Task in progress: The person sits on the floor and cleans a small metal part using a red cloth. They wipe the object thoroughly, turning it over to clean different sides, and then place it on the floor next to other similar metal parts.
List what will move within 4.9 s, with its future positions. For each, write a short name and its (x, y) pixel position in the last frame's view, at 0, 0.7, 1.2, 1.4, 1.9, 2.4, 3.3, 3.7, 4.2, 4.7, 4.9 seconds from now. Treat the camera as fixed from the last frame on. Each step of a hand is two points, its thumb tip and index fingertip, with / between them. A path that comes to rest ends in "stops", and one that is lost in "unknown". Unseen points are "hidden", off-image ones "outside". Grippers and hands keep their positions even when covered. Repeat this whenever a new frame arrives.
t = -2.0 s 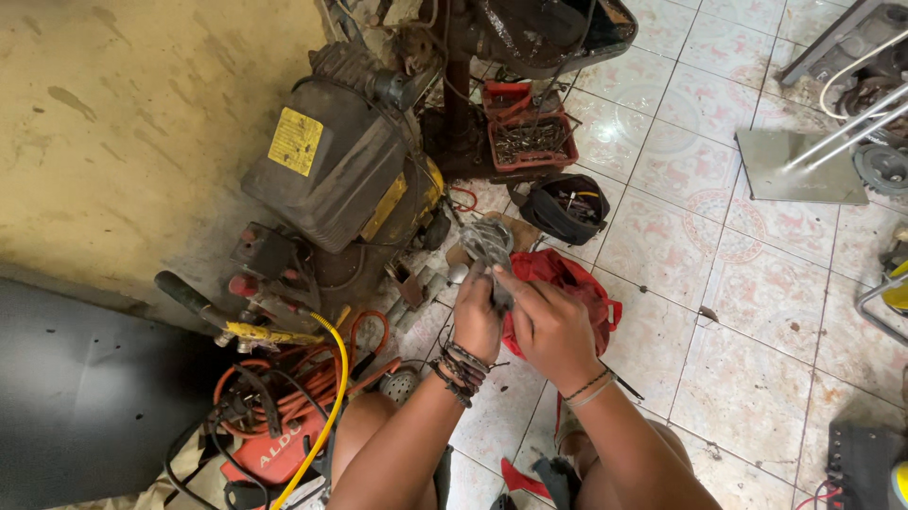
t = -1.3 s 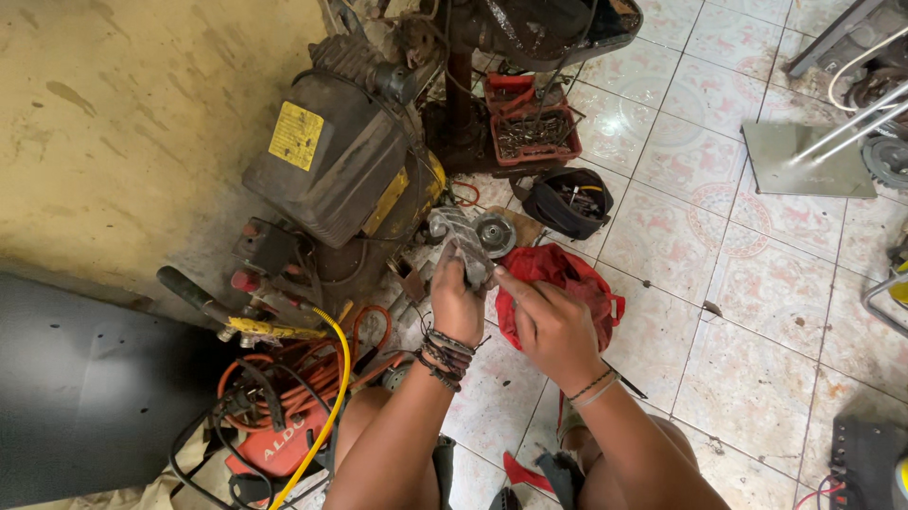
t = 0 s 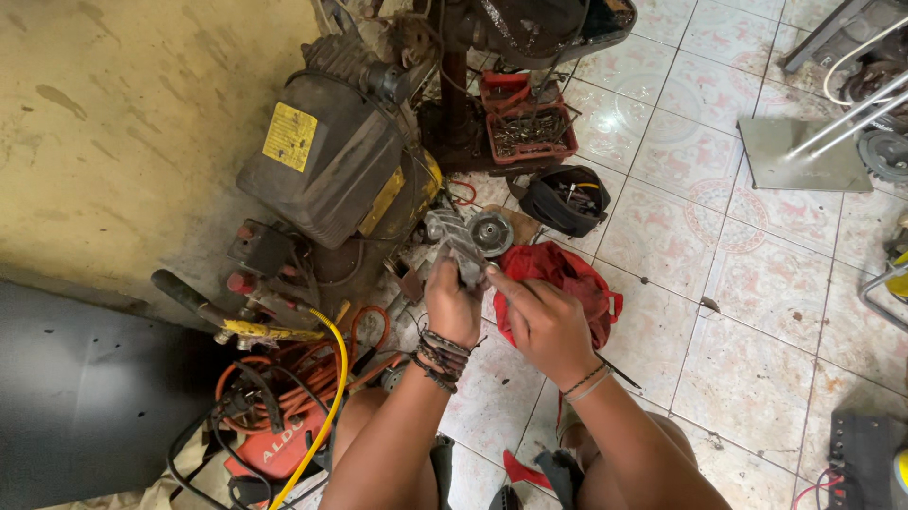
left hand: (486, 268)/(469, 266) (488, 277)/(465, 271) (446, 258)/(457, 266) (487, 274)/(474, 272) (493, 283)/(479, 282) (479, 270)/(473, 268) (476, 284)/(469, 286) (471, 262)/(477, 262) (455, 265)/(467, 263) (482, 283)/(470, 285) (485, 284)/(469, 282)

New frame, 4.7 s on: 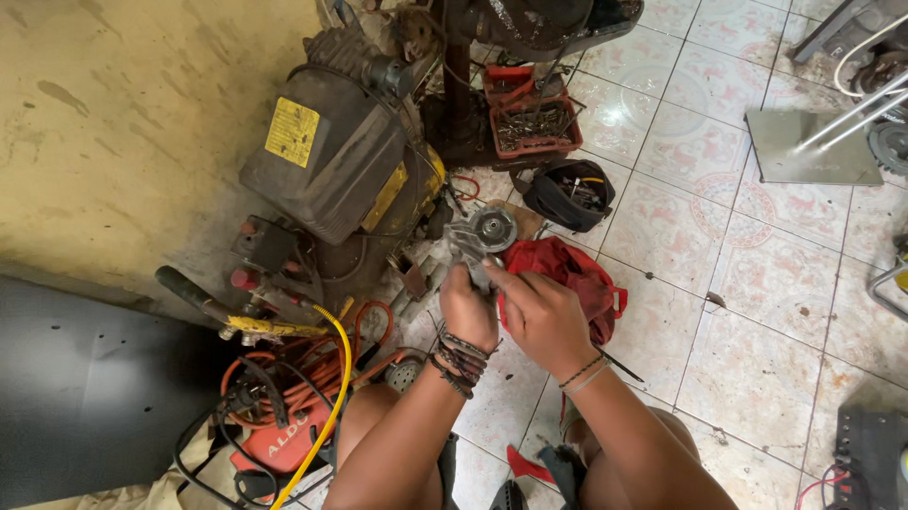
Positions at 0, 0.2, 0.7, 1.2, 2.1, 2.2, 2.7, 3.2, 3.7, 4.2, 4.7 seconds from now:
curved grey metal brake shoe: (468, 252) (467, 253) (455, 247) (467, 248) (463, 243) (462, 241) (491, 220) (489, 237) (484, 238) (481, 241) (472, 243)
thin dark hacksaw blade: (519, 288) (522, 288) (521, 294) (519, 289) (525, 292) (518, 288) (536, 271) (541, 277) (537, 286) stops
left hand: (487, 279)/(475, 281) (490, 281)/(473, 278) (483, 267)/(467, 270) (479, 272)/(476, 278) (483, 269)/(469, 272) (464, 257)/(473, 255) (495, 254)/(497, 270) (492, 248)/(500, 256) (488, 256)/(495, 235) (509, 269)/(493, 262) (502, 264)/(488, 259)
right hand: (513, 287)/(486, 272) (514, 289)/(488, 273) (516, 291)/(487, 275) (513, 290)/(486, 273) (518, 290)/(492, 274) (522, 289)/(501, 268) (538, 273)/(522, 255) (541, 275)/(525, 250) (532, 287)/(507, 263) stops

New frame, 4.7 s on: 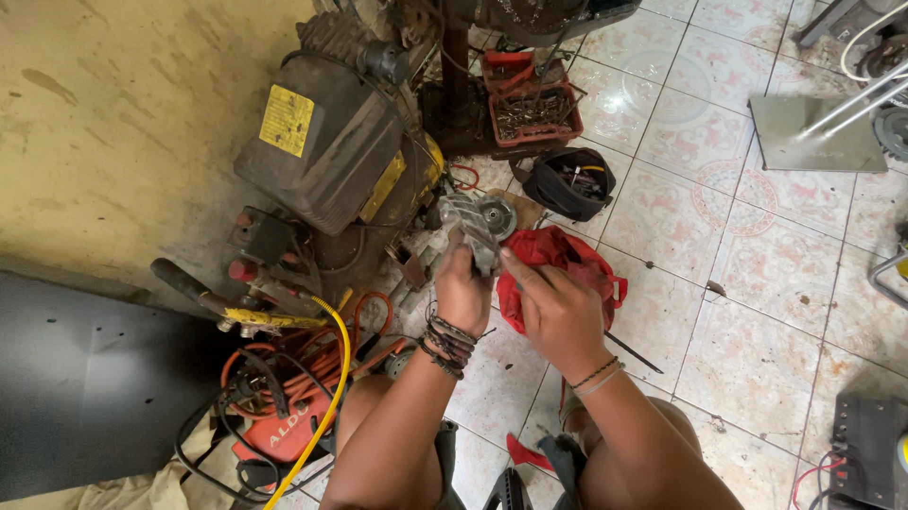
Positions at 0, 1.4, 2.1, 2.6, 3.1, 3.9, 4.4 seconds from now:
left hand: (503, 253)/(488, 248) (503, 267)/(491, 275) (497, 257)/(476, 248) (498, 254)/(480, 249) (496, 264)/(485, 272) (497, 252)/(481, 257) (496, 256)/(475, 255)

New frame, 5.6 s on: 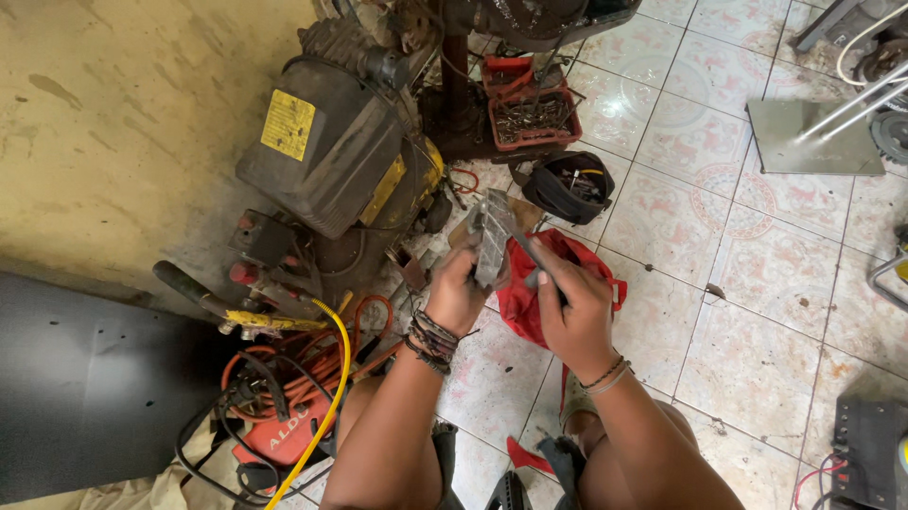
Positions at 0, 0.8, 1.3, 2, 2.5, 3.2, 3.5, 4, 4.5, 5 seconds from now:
curved grey metal brake shoe: (492, 237) (496, 229) (492, 232) (490, 239) (497, 240) (475, 233) (477, 236) (475, 233) (480, 236) (464, 235)
thin dark hacksaw blade: (541, 265) (547, 274) (541, 282) (542, 282) (541, 282) (538, 285) (536, 284) (534, 284) (533, 284) (527, 286)
left hand: (482, 254)/(487, 256) (493, 248)/(496, 265) (500, 254)/(501, 256) (487, 254)/(495, 248) (508, 264)/(502, 261) (485, 256)/(487, 262) (502, 259)/(490, 262) stops
right hand: (547, 268)/(529, 243) (546, 273)/(518, 246) (536, 285)/(506, 260) (540, 283)/(509, 255) (540, 284)/(508, 253) (535, 287)/(502, 263) (531, 284)/(498, 263) stops

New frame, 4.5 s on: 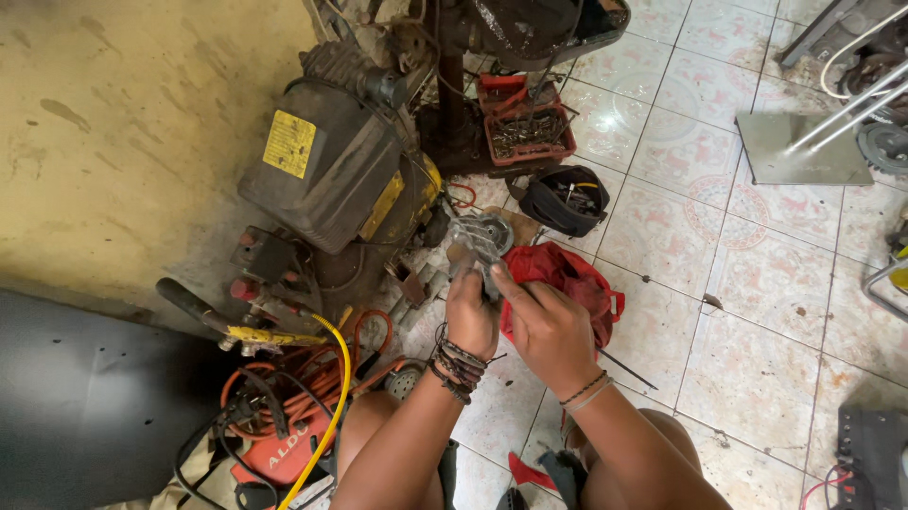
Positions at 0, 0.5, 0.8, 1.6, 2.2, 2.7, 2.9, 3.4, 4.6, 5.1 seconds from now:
left hand: (498, 272)/(489, 281) (497, 268)/(487, 277) (499, 267)/(485, 273) (497, 267)/(480, 272) (493, 272)/(481, 278) (485, 267)/(474, 272) (493, 268)/(481, 279) (493, 267)/(475, 270) (482, 261)/(486, 273) (498, 272)/(483, 273)

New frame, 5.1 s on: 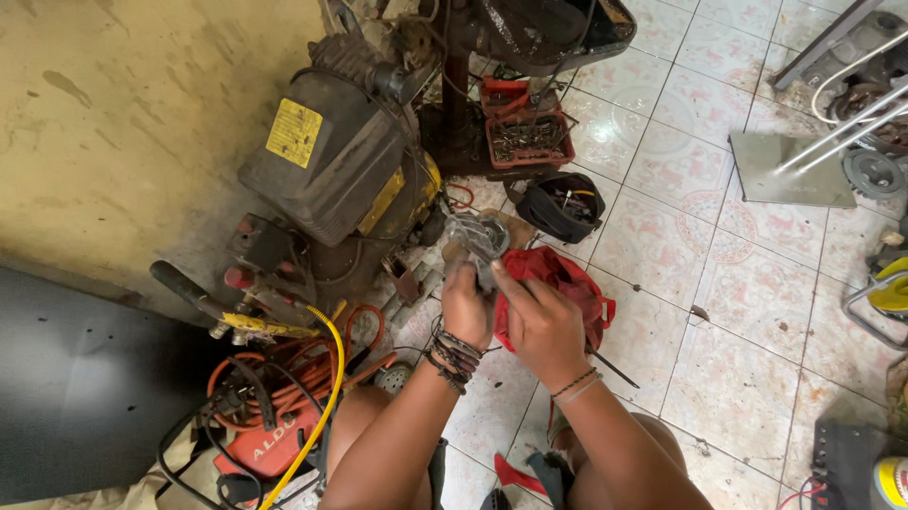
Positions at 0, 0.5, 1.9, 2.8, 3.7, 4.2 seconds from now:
curved grey metal brake shoe: (477, 248) (473, 246) (475, 240) (485, 233) (506, 251) (510, 287)
thin dark hacksaw blade: (526, 290) (529, 295) (530, 293) (549, 246) (553, 257) (541, 276)
left hand: (498, 272)/(483, 271) (497, 276)/(486, 271) (468, 268)/(480, 263) (490, 260)/(494, 247) (475, 268)/(473, 265) (501, 312)/(490, 293)
right hand: (520, 293)/(494, 269) (524, 296)/(498, 272) (524, 295)/(499, 274) (527, 271)/(530, 253) (527, 276)/(539, 276) (520, 290)/(515, 269)

